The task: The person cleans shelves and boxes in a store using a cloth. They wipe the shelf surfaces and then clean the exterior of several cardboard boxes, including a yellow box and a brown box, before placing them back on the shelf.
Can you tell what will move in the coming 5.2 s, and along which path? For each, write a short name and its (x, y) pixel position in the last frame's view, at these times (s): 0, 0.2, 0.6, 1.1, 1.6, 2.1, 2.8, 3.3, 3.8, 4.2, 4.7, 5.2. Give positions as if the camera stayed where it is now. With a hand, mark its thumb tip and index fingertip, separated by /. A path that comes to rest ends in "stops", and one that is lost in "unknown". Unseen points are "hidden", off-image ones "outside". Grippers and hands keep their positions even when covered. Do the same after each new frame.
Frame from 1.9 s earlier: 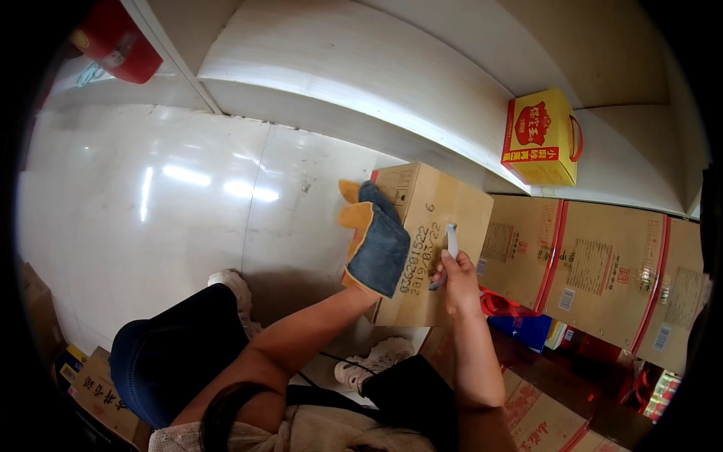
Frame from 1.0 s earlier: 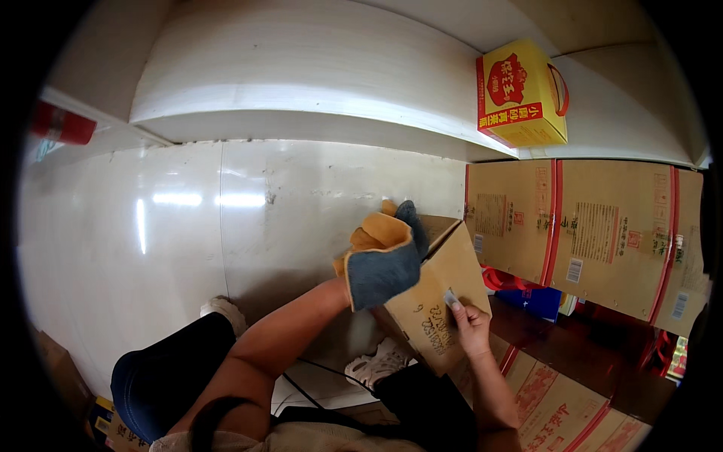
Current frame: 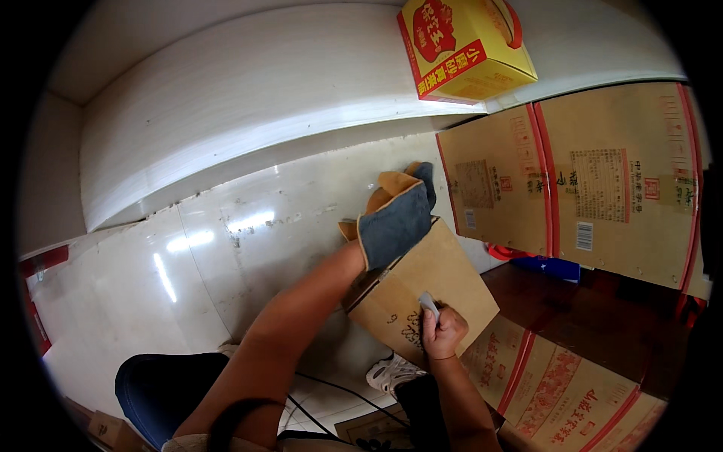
brown cardboard box with white handle: (421, 294) (419, 291) (423, 285) (423, 303) (421, 292) (416, 285) (420, 289) (427, 298) (427, 296) (426, 299) (448, 316) (448, 316)
orange and gray cleaning cloth: (393, 215) (386, 217) (346, 257) (425, 222) (393, 216) (321, 257) (382, 197) (411, 238) (441, 256) (390, 202) (411, 308) (417, 317)
left hand: (404, 210)/(420, 192) (403, 207)/(412, 197) (378, 254)/(384, 247) (434, 232)/(433, 220) (411, 218)/(423, 202) (349, 240)/(357, 238) (408, 185)/(411, 191) (417, 259)/(414, 212) (466, 288)/(461, 269) (416, 195)/(394, 186) (421, 277)/(414, 269) (428, 298)/(436, 279)
right hand: (428, 306)/(439, 323) (423, 306)/(435, 321) (423, 306)/(434, 321) (416, 306)/(428, 316) (421, 303)/(431, 313) (423, 304)/(434, 316) (415, 306)/(425, 314) (411, 303)/(422, 312) (412, 302)/(422, 307) (414, 300)/(425, 302) (428, 321)/(431, 296) (409, 339)/(426, 327)

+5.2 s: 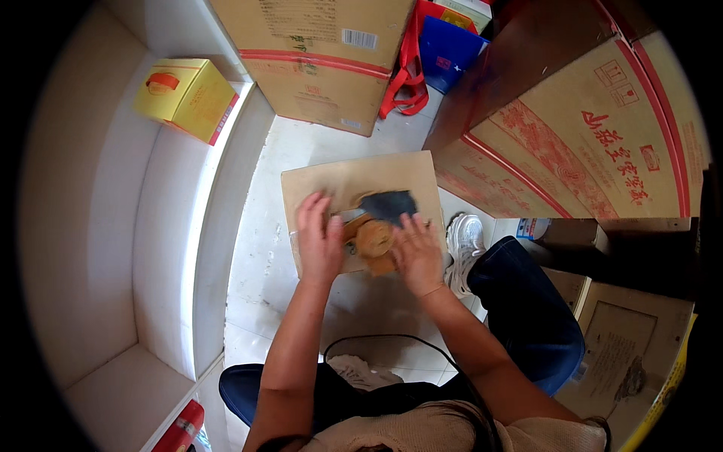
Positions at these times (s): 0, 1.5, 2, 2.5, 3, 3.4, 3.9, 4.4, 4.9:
brown cardboard box with white handle: (364, 215) (374, 211) (377, 211) (376, 211) (365, 217) (363, 217) (365, 217) (355, 242) (350, 250)
orange and gray cleaning cloth: (377, 228) (415, 250) (328, 265) (425, 215) (408, 207) (412, 202) (412, 191) (411, 213) (376, 194)
left hand: (336, 219)/(329, 202) (348, 224)/(350, 207) (345, 223)/(347, 203) (345, 224)/(346, 205) (349, 236)/(340, 210) (348, 237)/(341, 211) (354, 237)/(350, 212) (352, 269)/(352, 242) (360, 283)/(357, 254)
right hand: (393, 248)/(394, 227) (417, 245)/(402, 234) (343, 251)/(321, 245) (423, 227)/(412, 224) (409, 215)/(399, 212) (412, 213)/(400, 210) (409, 199)/(399, 200) (408, 215)/(398, 221) (380, 204)/(379, 213)

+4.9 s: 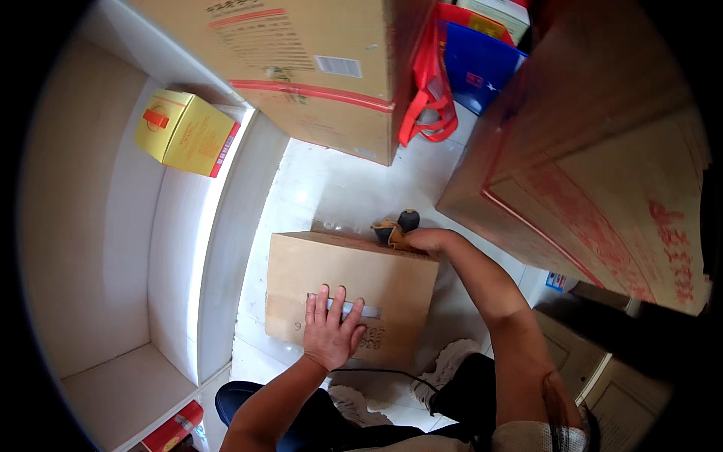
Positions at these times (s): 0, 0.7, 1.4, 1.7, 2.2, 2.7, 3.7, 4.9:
brown cardboard box with white handle: (350, 298) (348, 296) (345, 294) (343, 296) (335, 300) (328, 303) (346, 227) (261, 277)
orange and gray cleaning cloth: (394, 229) (288, 225) (316, 224) (312, 235) (321, 235) (418, 242) (436, 150) (200, 258)
right hand: (397, 242)/(397, 249) (294, 230)/(299, 239) (319, 234)/(333, 251) (325, 255)/(329, 250) (332, 258)/(337, 239) (427, 264)/(429, 245) (442, 163)/(450, 153) (221, 269)/(205, 251)

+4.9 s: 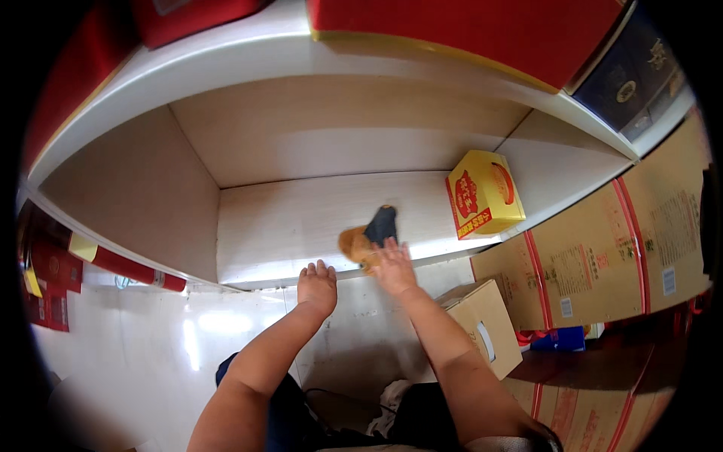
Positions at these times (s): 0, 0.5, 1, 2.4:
orange and gray cleaning cloth: (368, 238) (427, 202) (330, 236) (290, 263)
left hand: (325, 284)/(326, 269) (322, 289)/(326, 270) (321, 288)/(324, 270) (274, 296)/(257, 292)
right hand: (374, 266)/(378, 242) (412, 213)/(426, 201) (341, 260)/(341, 235) (316, 286)/(297, 261)

